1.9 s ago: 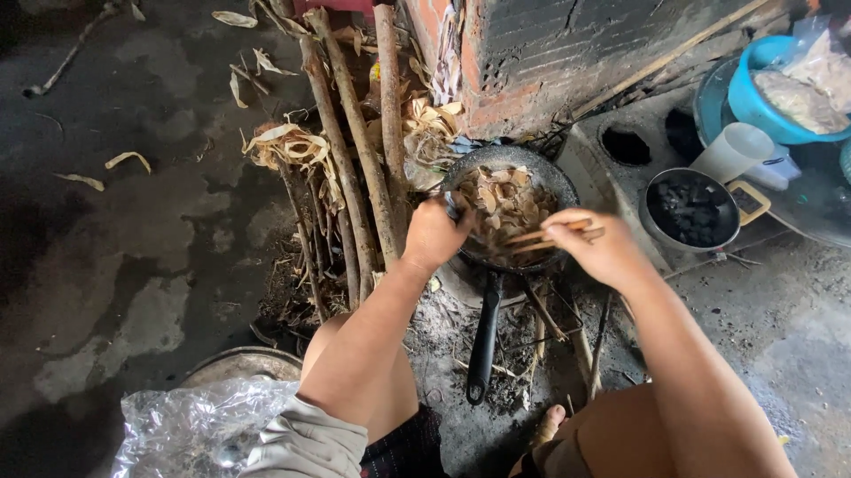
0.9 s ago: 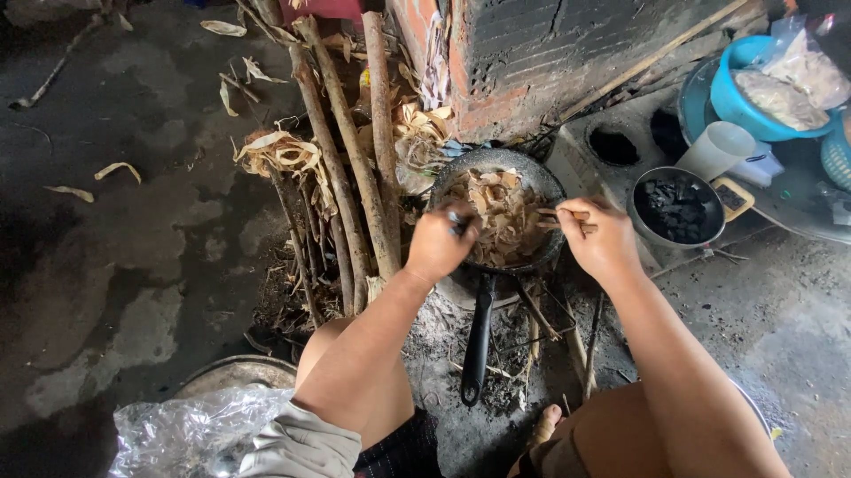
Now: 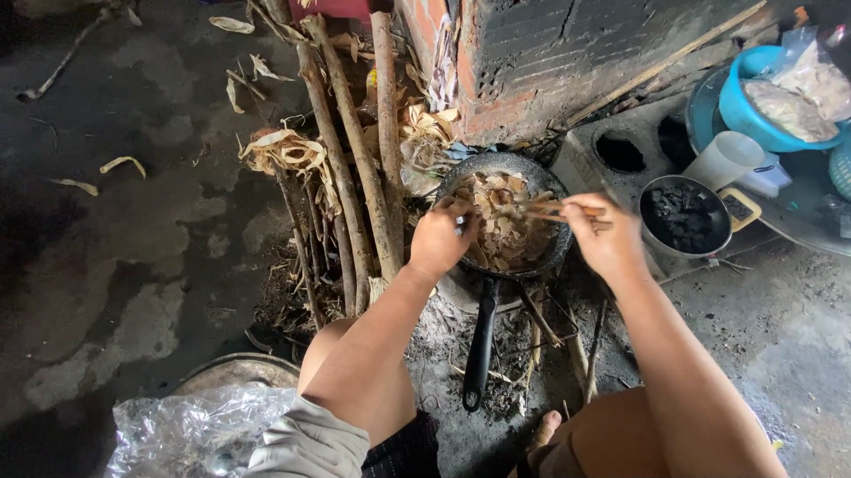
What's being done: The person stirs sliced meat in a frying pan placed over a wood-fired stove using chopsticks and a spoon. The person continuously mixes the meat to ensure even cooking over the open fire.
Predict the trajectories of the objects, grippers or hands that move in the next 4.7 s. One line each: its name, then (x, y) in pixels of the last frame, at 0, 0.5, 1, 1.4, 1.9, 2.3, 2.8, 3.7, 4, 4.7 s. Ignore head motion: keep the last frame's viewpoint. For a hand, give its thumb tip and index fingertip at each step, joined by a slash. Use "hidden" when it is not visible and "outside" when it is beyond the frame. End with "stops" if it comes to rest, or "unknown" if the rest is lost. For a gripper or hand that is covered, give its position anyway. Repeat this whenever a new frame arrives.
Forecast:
wooden chopsticks: (551, 212) (549, 221) (541, 209) (532, 205) (546, 205) (555, 207) (553, 206) (566, 210) (548, 228) (549, 219)
dark-handled metal spoon: (463, 222) (443, 212) (450, 212) (451, 215) (445, 213) (445, 212) (445, 214) (459, 225) (467, 228) (463, 230)
left hand: (478, 223)/(475, 217) (459, 212)/(453, 217) (463, 213)/(459, 216) (464, 214)/(453, 215) (459, 214)/(452, 212) (462, 212)/(458, 211) (464, 214)/(461, 211) (479, 225)/(482, 221) (485, 235)/(478, 235) (477, 226)/(478, 223)
right hand: (568, 209)/(564, 207) (543, 217)/(537, 214) (543, 214)/(539, 209) (526, 207)/(525, 201) (542, 202)/(543, 196) (552, 205)/(549, 201) (561, 212)/(554, 206) (571, 213)/(567, 206) (550, 232)/(544, 228) (545, 220)/(539, 218)

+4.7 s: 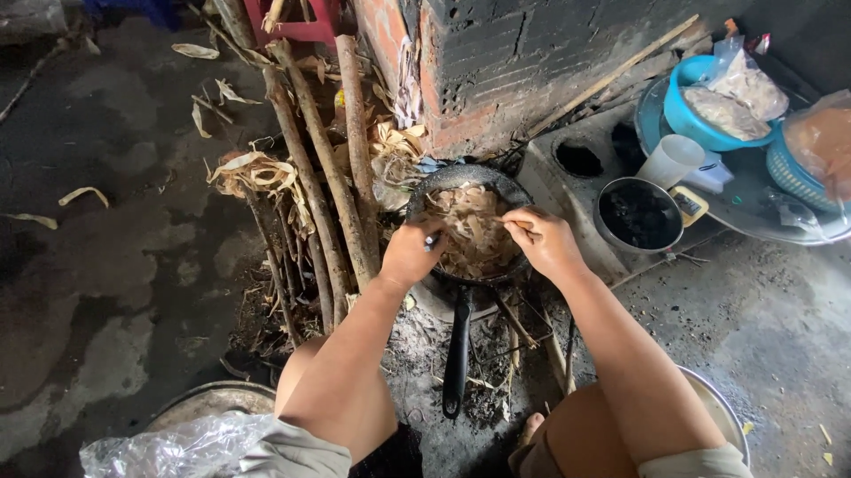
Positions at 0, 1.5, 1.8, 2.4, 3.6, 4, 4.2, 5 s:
dark-handled metal spoon: (433, 240) (420, 229) (425, 233) (417, 225) (429, 236) (442, 245) (438, 241) (421, 227)
left hand: (446, 236)/(447, 233) (433, 224)/(434, 221) (432, 229)/(429, 229) (430, 227)/(425, 232) (451, 245)/(450, 244) (456, 244)/(456, 241) (451, 239)/(448, 238) (432, 220)/(428, 219)
right hand: (510, 226)/(503, 224) (525, 219)/(520, 216) (534, 221)/(534, 218) (505, 227)/(497, 223) (533, 225)/(529, 221) (532, 218)/(531, 215) (531, 215)/(530, 214) (535, 211)/(533, 209)

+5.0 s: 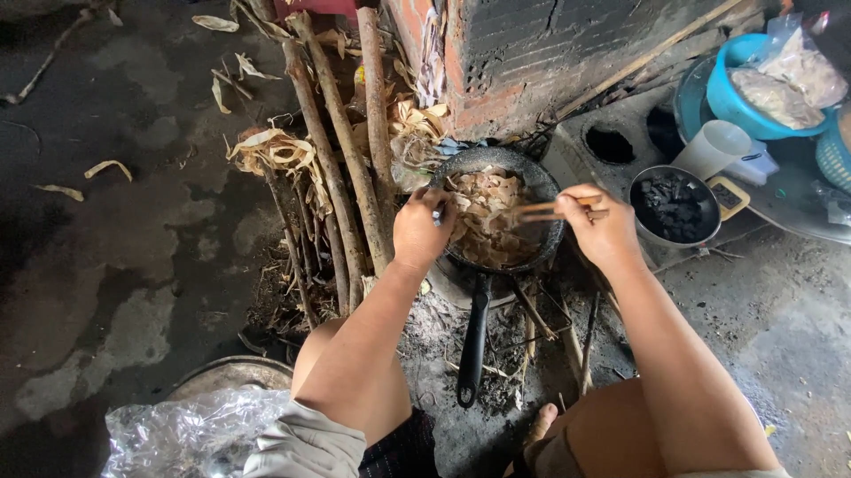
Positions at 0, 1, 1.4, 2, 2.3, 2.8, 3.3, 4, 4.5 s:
wooden chopsticks: (549, 211) (512, 179) (529, 186) (540, 220) (548, 202) (533, 220) (538, 226) (549, 204) (531, 221)
dark-handled metal spoon: (440, 212) (445, 210) (453, 213) (447, 226) (460, 228) (462, 230) (444, 219) stops
left hand: (452, 205)/(448, 204) (456, 200)/(455, 194) (466, 211)/(463, 205) (465, 235)/(461, 233) (473, 221)/(471, 216) (474, 230)/(469, 225) (462, 223)/(458, 217) (459, 215)/(459, 212) (453, 218)/(452, 218)
right hand: (562, 199)/(560, 198) (510, 182)/(508, 176) (531, 186)/(530, 183) (548, 208)/(541, 205) (557, 192)/(555, 188) (522, 217)/(518, 213) (531, 226)/(528, 220) (558, 203)/(556, 199) (538, 213)/(533, 211)

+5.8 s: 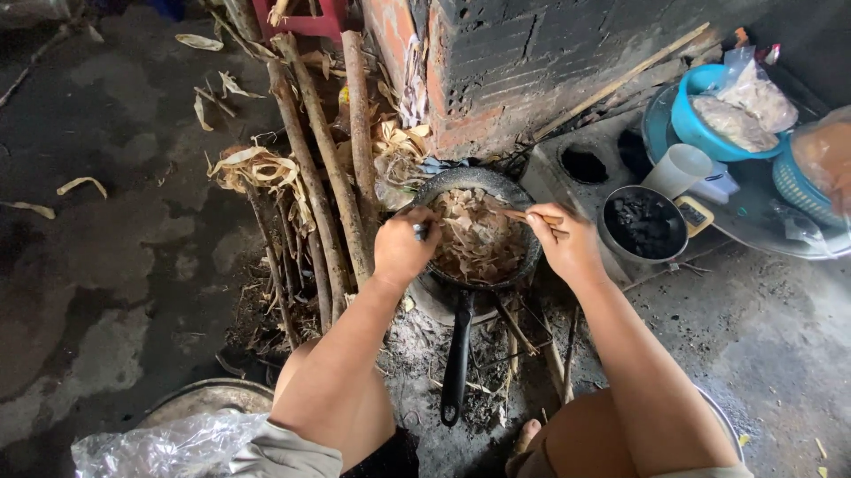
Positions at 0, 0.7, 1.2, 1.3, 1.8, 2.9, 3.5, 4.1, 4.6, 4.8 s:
wooden chopsticks: (528, 219) (533, 227) (507, 243) (506, 244) (508, 245) (467, 271) (501, 259) (538, 250) stops
dark-handled metal spoon: (423, 230) (425, 238) (425, 237) (426, 235) (432, 241) (431, 240) (429, 248) (425, 243) stops
left hand: (437, 228)/(435, 226) (448, 245)/(448, 240) (439, 235)/(437, 235) (442, 236)/(441, 234) (452, 242)/(449, 238) (449, 238)/(447, 238) (448, 250)/(448, 244) (438, 242)/(436, 240) (437, 233)/(435, 228) (437, 240)/(433, 239)
right hand: (527, 220)/(525, 217) (544, 218)/(542, 215) (516, 237)/(510, 235) (513, 236)/(507, 233) (502, 246)/(498, 242) (452, 309)/(462, 303) (485, 275)/(488, 273) (527, 248)/(528, 250) stops

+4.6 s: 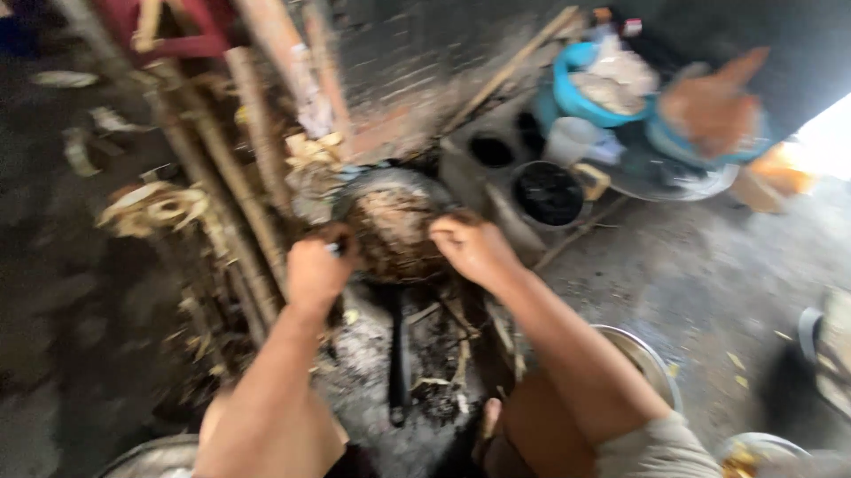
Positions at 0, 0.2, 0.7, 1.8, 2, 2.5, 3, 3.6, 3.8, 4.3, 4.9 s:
wooden chopsticks: (440, 235) (447, 236) (426, 242) (451, 228) (440, 240) (439, 245) (451, 220) (423, 250) (437, 243) (433, 248) (432, 249)
dark-handled metal spoon: (336, 247) (343, 248) (333, 243) (353, 256) (344, 250) (336, 249) stops
left hand: (352, 239)/(350, 234) (354, 246)/(350, 246) (355, 242)/(355, 243) (372, 257)/(372, 250) (360, 244)/(359, 243) (363, 249)/(365, 242) (363, 248)/(363, 242) (352, 243)/(350, 238) stops
right hand: (434, 236)/(432, 232) (440, 239)/(437, 237) (435, 230)/(428, 230) (449, 221)/(450, 224) (437, 229)/(434, 231) (441, 236)/(435, 236) (446, 222)/(441, 219) (423, 247)/(418, 245) (434, 237)/(428, 237) (428, 244)/(424, 243) (424, 248)/(422, 247)

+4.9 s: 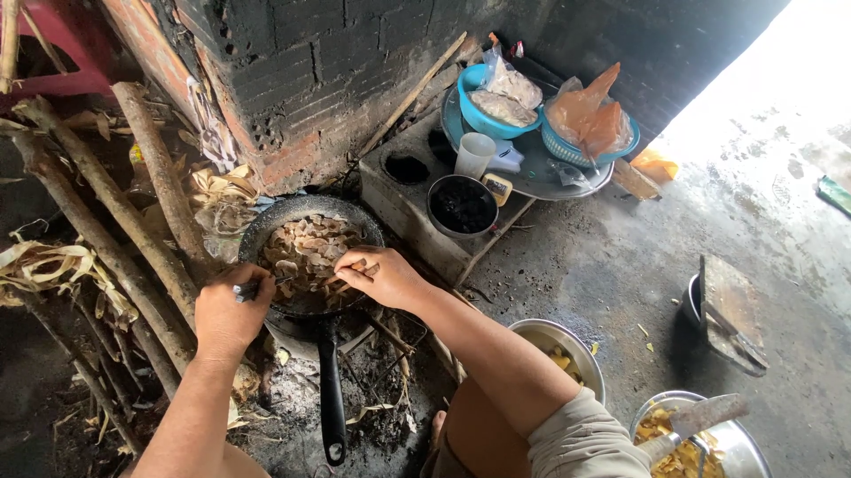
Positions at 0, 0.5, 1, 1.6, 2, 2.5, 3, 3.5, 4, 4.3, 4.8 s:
wooden chopsticks: (347, 276) (347, 275) (347, 274) (296, 326) (324, 290) (334, 281) (342, 274) (351, 267) (364, 266) (356, 264) (366, 262)
right hand: (339, 276)/(337, 276) (338, 276)/(336, 276) (337, 278)/(333, 276) (305, 344)/(298, 347) (330, 298)/(322, 296) (335, 275)/(326, 277) (340, 273)/(333, 273) (356, 256)/(352, 254) (353, 264)/(351, 267) (357, 253)/(351, 258) (366, 247)/(363, 248)

